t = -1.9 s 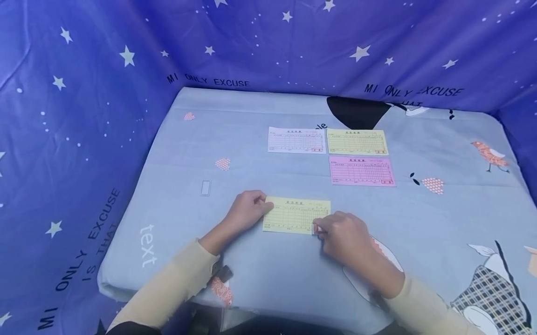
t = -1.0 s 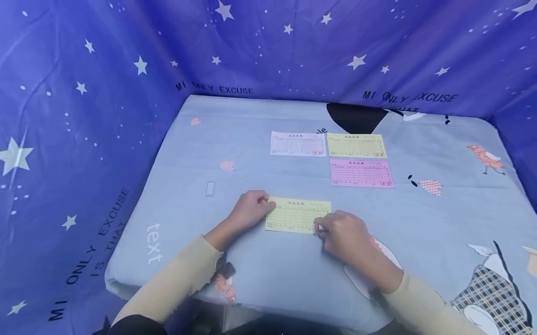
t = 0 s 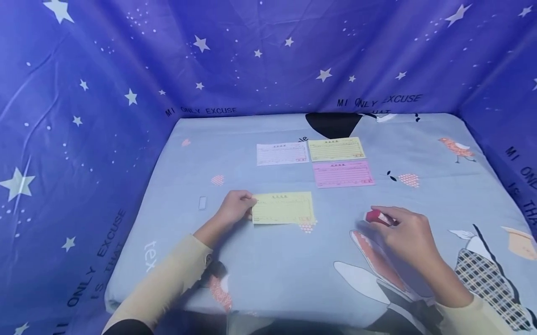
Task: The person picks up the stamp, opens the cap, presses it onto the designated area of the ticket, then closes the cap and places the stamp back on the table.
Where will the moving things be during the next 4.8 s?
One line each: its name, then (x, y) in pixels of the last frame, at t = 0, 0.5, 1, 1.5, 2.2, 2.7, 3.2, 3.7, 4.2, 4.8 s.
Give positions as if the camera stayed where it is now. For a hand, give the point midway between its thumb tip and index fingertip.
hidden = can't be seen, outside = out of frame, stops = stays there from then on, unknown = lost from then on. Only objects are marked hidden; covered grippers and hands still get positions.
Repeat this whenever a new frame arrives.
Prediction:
yellow paper ticket: (283, 207) (280, 193) (284, 180) stops
red stamp: (375, 218) (374, 222) (375, 224) (373, 225) (367, 222) (353, 219) (339, 218) (318, 220) stops
clear plastic stamp cap: (202, 203) (202, 203) hidden hidden hidden (201, 200) (224, 209) (289, 219) (299, 223) (296, 223)
left hand: (260, 203) (257, 190) (262, 176) (262, 175) (245, 170) (209, 202) (229, 210) (297, 221) (311, 224) (299, 217)
right hand: (376, 218) (375, 223) (377, 226) (374, 226) (367, 222) (356, 219) (341, 218) (320, 218) (322, 217) (324, 216)

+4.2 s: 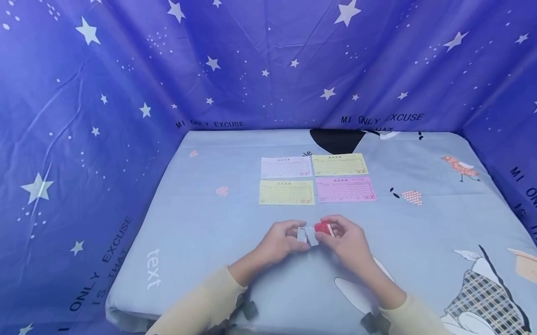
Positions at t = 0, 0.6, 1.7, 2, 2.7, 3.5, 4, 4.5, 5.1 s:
red stamp: (321, 231) (324, 230) (320, 231) (321, 231) (322, 231) (327, 232) (329, 233) (359, 217) (359, 218)
clear plastic stamp cap: (301, 234) (298, 235) (305, 234) (306, 234) (308, 233) (314, 234) (316, 235) (349, 220) (352, 221)
left hand: (312, 236) (301, 229) (309, 230) (309, 230) (312, 231) (318, 231) (319, 234) (310, 242) (310, 245)
right hand: (323, 230) (326, 228) (322, 232) (323, 231) (324, 230) (329, 232) (334, 234) (364, 218) (365, 218)

